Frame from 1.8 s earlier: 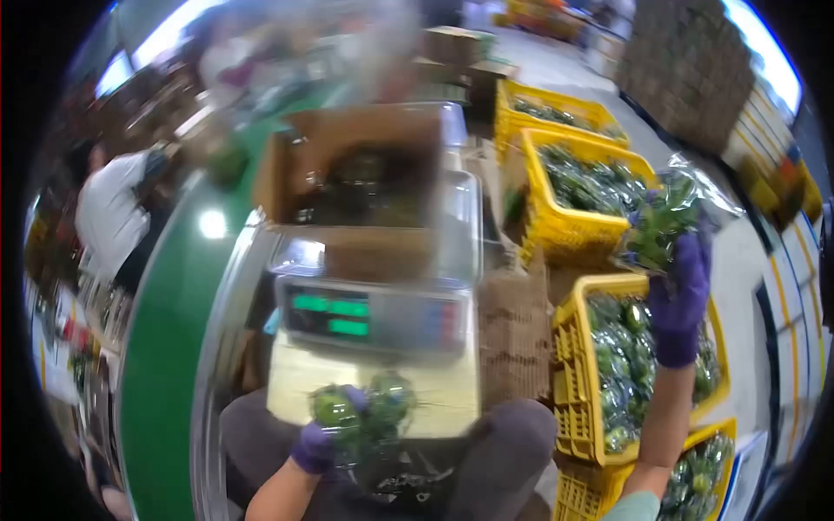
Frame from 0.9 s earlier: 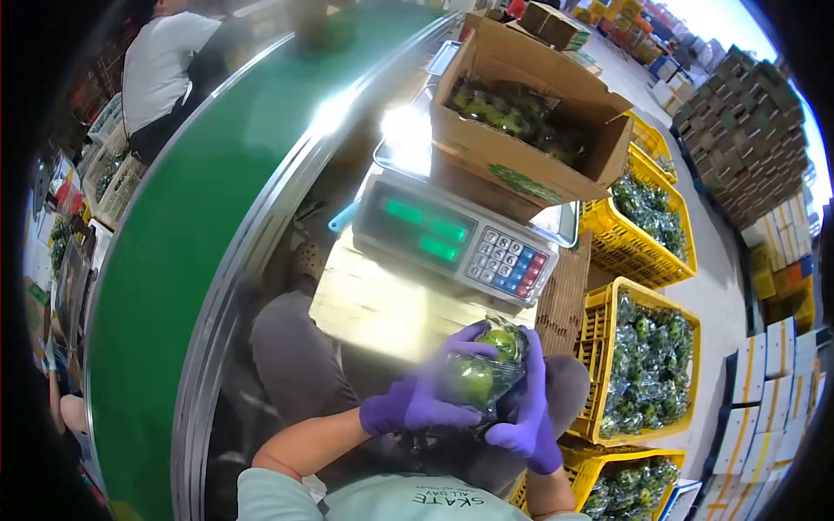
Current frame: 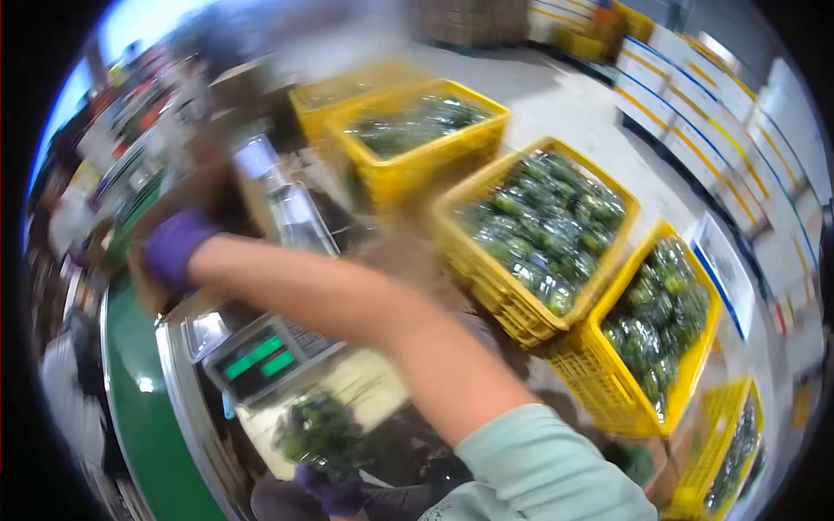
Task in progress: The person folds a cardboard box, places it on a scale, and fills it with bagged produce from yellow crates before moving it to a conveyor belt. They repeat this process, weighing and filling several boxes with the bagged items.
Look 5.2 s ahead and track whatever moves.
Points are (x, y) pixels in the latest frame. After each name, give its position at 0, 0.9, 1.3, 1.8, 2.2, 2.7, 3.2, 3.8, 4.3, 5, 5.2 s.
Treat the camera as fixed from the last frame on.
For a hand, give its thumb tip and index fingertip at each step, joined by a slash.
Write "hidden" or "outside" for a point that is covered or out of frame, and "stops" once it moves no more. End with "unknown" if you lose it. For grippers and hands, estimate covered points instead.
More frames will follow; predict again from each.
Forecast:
bunch of bagged green lemons: (319, 434) (346, 366) (331, 346) (348, 338) (342, 358) (353, 362) (320, 390) (311, 407) (285, 442) (292, 464) (325, 460)
bagged green lemon: hidden hidden hidden hidden hidden hidden hidden (533, 213) (467, 193) hidden hidden
left hand: (319, 462)/(314, 416) (346, 377)/(363, 348) (341, 338)/(355, 314) (341, 330)/(352, 308) (330, 346)/(341, 319) (326, 367)/(343, 334) (297, 381)/(310, 351) (299, 415)/(307, 381) (270, 457)/(271, 423) (266, 475)/(260, 442) (318, 468)/(313, 429)
right hand: (166, 289)/(164, 271) (483, 273)/(476, 221) (600, 202)/(606, 186) (598, 218)/(609, 202) (589, 211)/(599, 227) (560, 248)/(560, 237) (571, 199)/(580, 188) (542, 210)/(530, 205) (494, 178)/(458, 188) (252, 340)/(220, 280) (359, 474)/(334, 384)

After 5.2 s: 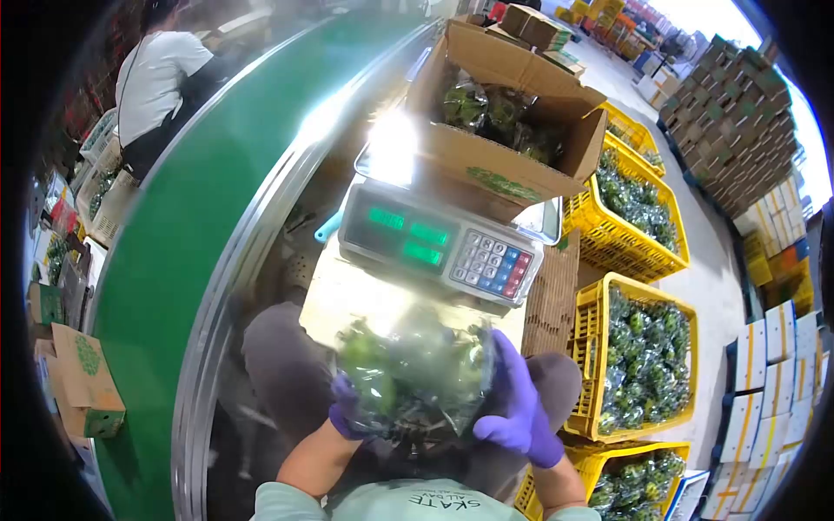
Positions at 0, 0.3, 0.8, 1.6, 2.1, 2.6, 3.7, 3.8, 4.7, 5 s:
bunch of bagged green lemons: (404, 375) (418, 379) (396, 366) (418, 371) (419, 382) (460, 367) hidden hidden hidden hidden
bagged green lemon: (469, 365) (478, 375) (493, 367) hidden hidden hidden hidden hidden hidden hidden
bagged green lemon: hidden hidden hidden (625, 346) (652, 348) hidden hidden hidden hidden hidden
left hand: (379, 371)/(395, 331) (392, 390)/(416, 341) (361, 342)/(398, 329) (399, 351)/(445, 328) (400, 376)/(441, 349) (460, 314)/(510, 309) (602, 442)/(610, 419) (600, 446)/(609, 423) (603, 442)/(611, 421) (605, 442)/(613, 421)
right hand: (472, 428)/(499, 332) (465, 415)/(494, 344) (499, 396)/(513, 344) (625, 359)/(628, 355) (660, 364)/(655, 364) (661, 452)/(673, 455) outside outside (661, 509)/(660, 507) (656, 506)/(662, 495)

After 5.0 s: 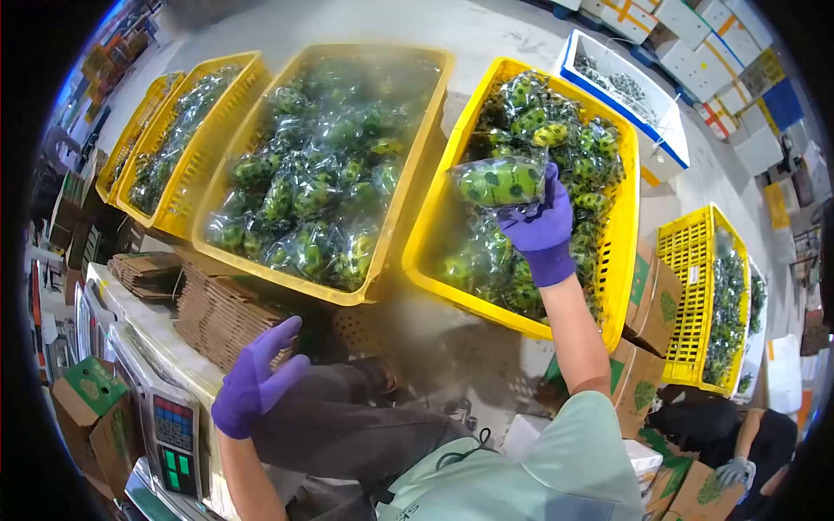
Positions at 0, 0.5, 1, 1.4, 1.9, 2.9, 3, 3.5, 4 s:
bagged green lemon: hidden hidden hidden hidden hidden hidden hidden (523, 199) (516, 243)
right hand: (554, 172)/(535, 158) (485, 255)/(501, 216) (541, 203)/(558, 189) (508, 210)/(497, 198) (486, 213)/(495, 191) (482, 144)/(483, 128) (482, 138)/(486, 131) (540, 207)/(538, 208) (489, 146)/(493, 142)

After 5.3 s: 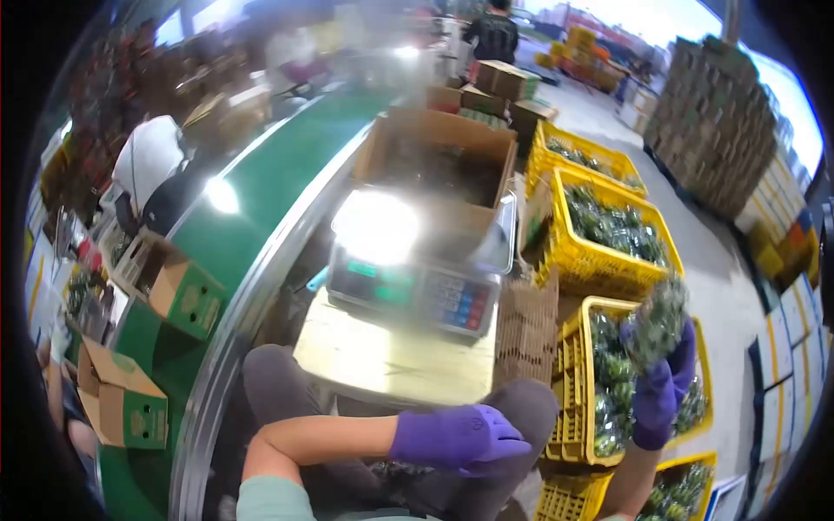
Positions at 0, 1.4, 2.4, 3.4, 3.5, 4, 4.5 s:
bagged green lemon: hidden hidden (426, 122) (502, 118) (530, 142) (479, 212) (435, 245)
left hand: (498, 467)/(524, 447) (285, 152)/(299, 141) (325, 106)/(331, 87) (391, 137)/(382, 110) (425, 169)/(430, 143) (389, 228)/(396, 128) (423, 297)/(437, 161)
right hand: (657, 368)/(677, 304) (452, 229)/(500, 156) (451, 143)/(444, 113) (529, 111)/(526, 99) (555, 142)/(558, 126) (512, 215)/(523, 184) (467, 235)/(497, 188)

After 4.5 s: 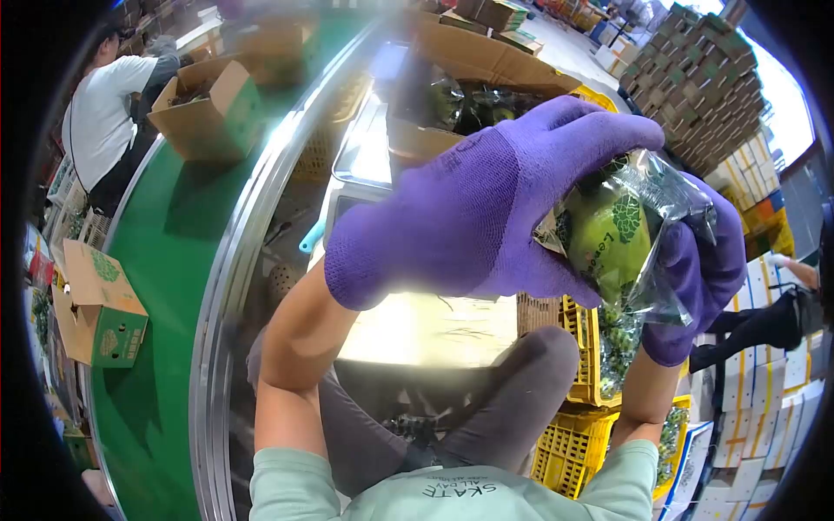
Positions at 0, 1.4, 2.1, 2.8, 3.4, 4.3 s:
bagged green lemon: (615, 234) (465, 265) (493, 242) (566, 275) (612, 311) (557, 286)
bagged yellow lemon: hidden (668, 447) (668, 447) (659, 451) (616, 431) (616, 431)
left hand: (589, 294)/(654, 141) (473, 247)/(473, 221) (509, 232)/(501, 199) (585, 289)/(562, 242) (637, 324)/(614, 271) (571, 269)/(571, 260)
right hand: (665, 236)/(676, 180) (646, 354)/(671, 355) (679, 387)/(681, 381) (662, 450)/(664, 454) (669, 450)/(674, 454) (625, 489)/(629, 495)

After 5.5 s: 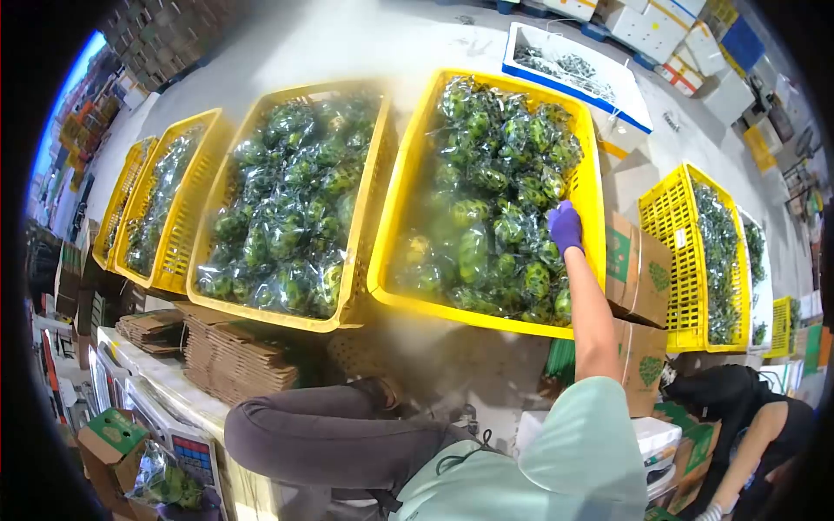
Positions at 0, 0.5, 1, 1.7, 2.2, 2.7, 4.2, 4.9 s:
bagged green lemon: (167, 479) (175, 487) (177, 494) (177, 488) hidden hidden hidden hidden
bagged green lemon: (537, 195) (509, 194) (487, 166) (487, 166) hidden hidden hidden hidden
bagged green lemon: hidden hidden hidden (532, 225) (468, 199) hidden hidden hidden
left hand: (154, 506)/(152, 463) (165, 510)/(157, 469) (167, 513)/(155, 474) (172, 513)/(156, 475) (336, 366)/(247, 281) unknown
right hand: (551, 212)/(561, 208) (540, 184)/(538, 183) (547, 185)/(556, 174) (559, 193)/(524, 200) (523, 168)/(534, 143) unknown

